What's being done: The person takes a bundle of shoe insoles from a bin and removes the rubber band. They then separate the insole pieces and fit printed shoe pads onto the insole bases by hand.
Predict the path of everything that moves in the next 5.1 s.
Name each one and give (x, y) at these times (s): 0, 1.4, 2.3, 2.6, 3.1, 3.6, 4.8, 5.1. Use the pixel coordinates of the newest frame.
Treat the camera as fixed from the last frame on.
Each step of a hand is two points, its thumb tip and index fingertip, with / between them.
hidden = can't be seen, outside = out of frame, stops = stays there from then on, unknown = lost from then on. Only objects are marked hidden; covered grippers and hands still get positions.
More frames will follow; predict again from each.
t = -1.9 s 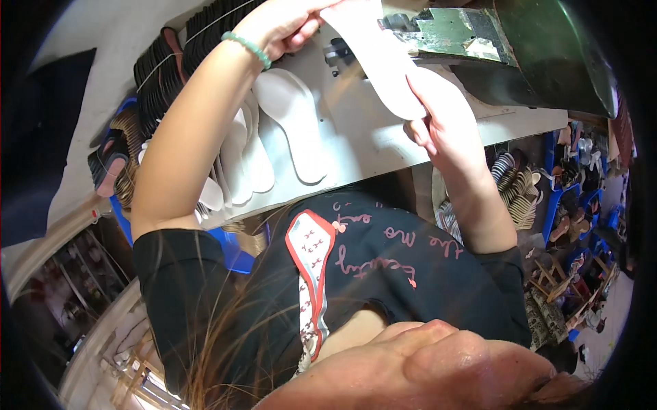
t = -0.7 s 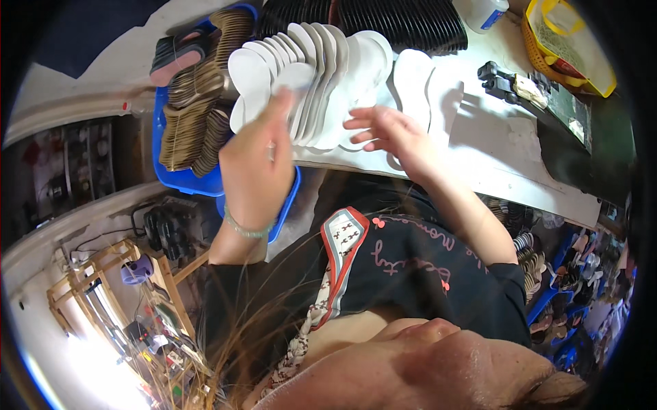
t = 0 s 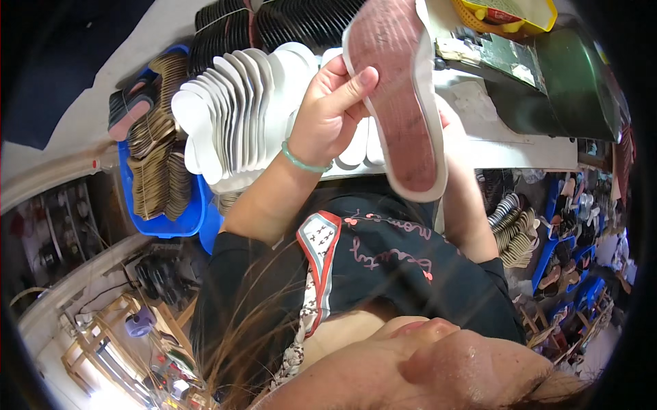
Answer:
white insole with pink printed underside: (398, 97) (381, 138) (375, 153) (360, 128) (370, 73) (416, 64) (432, 67) (409, 50)
left hand: (368, 69)/(385, 60) (398, 159)/(404, 106) (403, 165)/(410, 120) (377, 125)/(375, 82) (383, 67)/(363, 43) (401, 34)/(402, 29) (433, 43)/(440, 30) (424, 58)/(431, 53)
right hand: (416, 111)/(400, 96) (436, 137)/(441, 125) (418, 146)/(429, 135) (406, 136)/(418, 120) (388, 118)/(383, 104) (441, 101)/(423, 87) (446, 78)/(412, 85) (431, 73)/(377, 70)

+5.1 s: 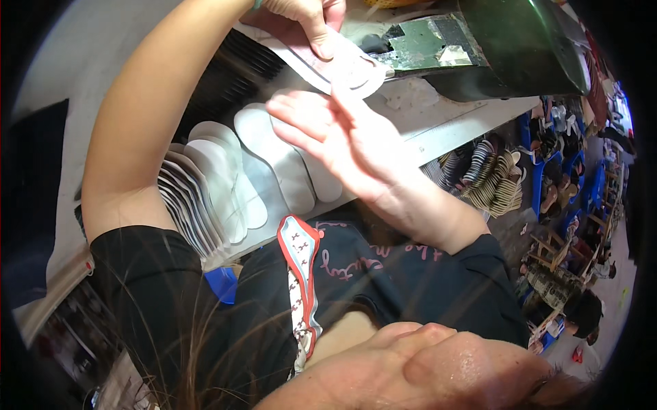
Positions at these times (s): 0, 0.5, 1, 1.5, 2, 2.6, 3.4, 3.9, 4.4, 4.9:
white insole with pink printed underside: (318, 56) (301, 70) (288, 97) (323, 131) (344, 106) (326, 88) (341, 89) (314, 74) (306, 62) (293, 68)
left hand: (335, 59)/(343, 46) (320, 72)/(328, 62) (314, 78)/(304, 76) (329, 75)/(303, 99) (306, 64)/(281, 79) (303, 32)/(314, 27) (337, 70)/(338, 65) (311, 56)/(321, 56) (302, 49)/(309, 46) (296, 54)/(290, 55)
right hand: (346, 75)/(295, 89) (336, 77)/(294, 74) (339, 76)/(308, 91) (343, 103)/(328, 105) (374, 119)/(363, 108) (359, 102)/(351, 96) (364, 107)/(349, 105) (351, 85)/(325, 88) (345, 82)/(312, 82) (350, 72)/(312, 82)

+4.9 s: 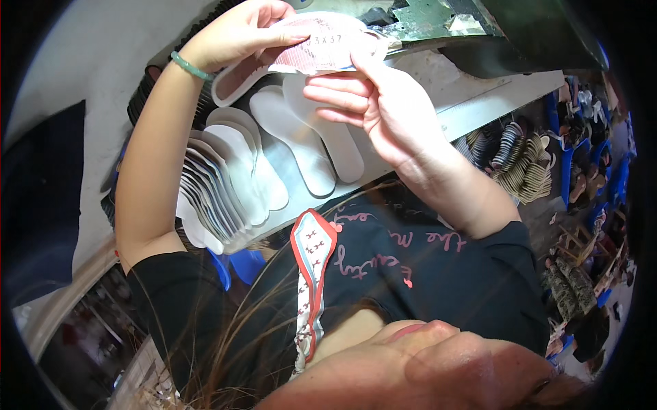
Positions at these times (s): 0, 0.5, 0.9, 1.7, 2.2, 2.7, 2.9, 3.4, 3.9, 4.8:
white insole with pink printed underside: (303, 51) (302, 70) (330, 89) (340, 80) (342, 71) (350, 59) (355, 51) (303, 115) (327, 137) (323, 126)
left hand: (304, 37)/(300, 38) (304, 55)/(301, 57) (329, 65)/(323, 77) (314, 57)/(307, 85) (306, 47)/(298, 76) (292, 30)/(284, 54) (291, 10)/(288, 32) (264, 63)/(293, 52) (291, 89)/(322, 75) (276, 107)/(305, 90)
right hand: (365, 51)/(325, 65) (377, 44)/(345, 67) (361, 99)/(346, 93) (388, 100)/(374, 114) (393, 86)/(374, 102) (390, 82)/(376, 77) (379, 68)/(369, 67) (331, 104)/(319, 103) (332, 134)/(332, 129) (320, 151)/(318, 121)

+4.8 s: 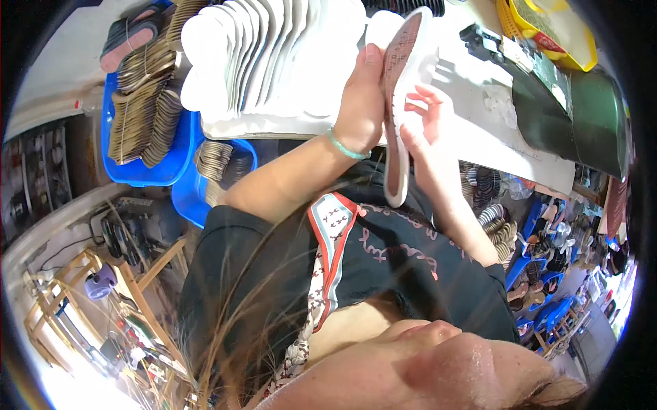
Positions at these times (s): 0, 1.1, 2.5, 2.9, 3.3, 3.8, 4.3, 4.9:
white insole with pink printed underside: (400, 100) (410, 74) (432, 59) (401, 68) (394, 86) stops
white insole with pink printed underside: (339, 51) (339, 51) (339, 51) (338, 60) (393, 33) (481, 97) (501, 100) (505, 114)
left hand: (371, 55)/(402, 63) (398, 78)/(385, 54) (361, 106)/(349, 77) (324, 117)/(325, 105) (303, 59)/(299, 51) (390, 63)/(384, 47) (422, 107)/(434, 75) (439, 95)/(437, 71)
right hand: (396, 116)/(402, 93) (403, 108)/(417, 81) (424, 87)/(436, 86) (404, 107)/(407, 98) (392, 90)/(391, 73) (420, 114)/(412, 76) (491, 86)/(503, 66) (470, 121)/(445, 74)

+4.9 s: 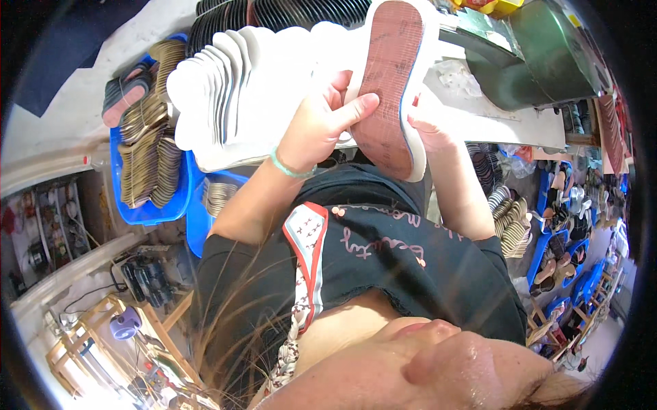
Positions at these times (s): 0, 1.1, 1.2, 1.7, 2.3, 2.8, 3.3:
white insole with pink printed underside: (390, 90) (366, 76) (363, 73) (368, 73) (404, 29) (420, 23) (420, 19)
left hand: (372, 97)/(374, 76) (378, 118)/(365, 79) (378, 107)/(363, 74) (397, 94)/(375, 68) (390, 22)/(393, 24) (411, 21)/(414, 23) (412, 22)/(412, 25)
right hand: (408, 111)/(378, 77) (392, 114)/(385, 102) (386, 115)/(383, 102) (405, 112)/(400, 107) (421, 76)/(416, 56) (438, 71)/(428, 54) (439, 70)/(428, 55)

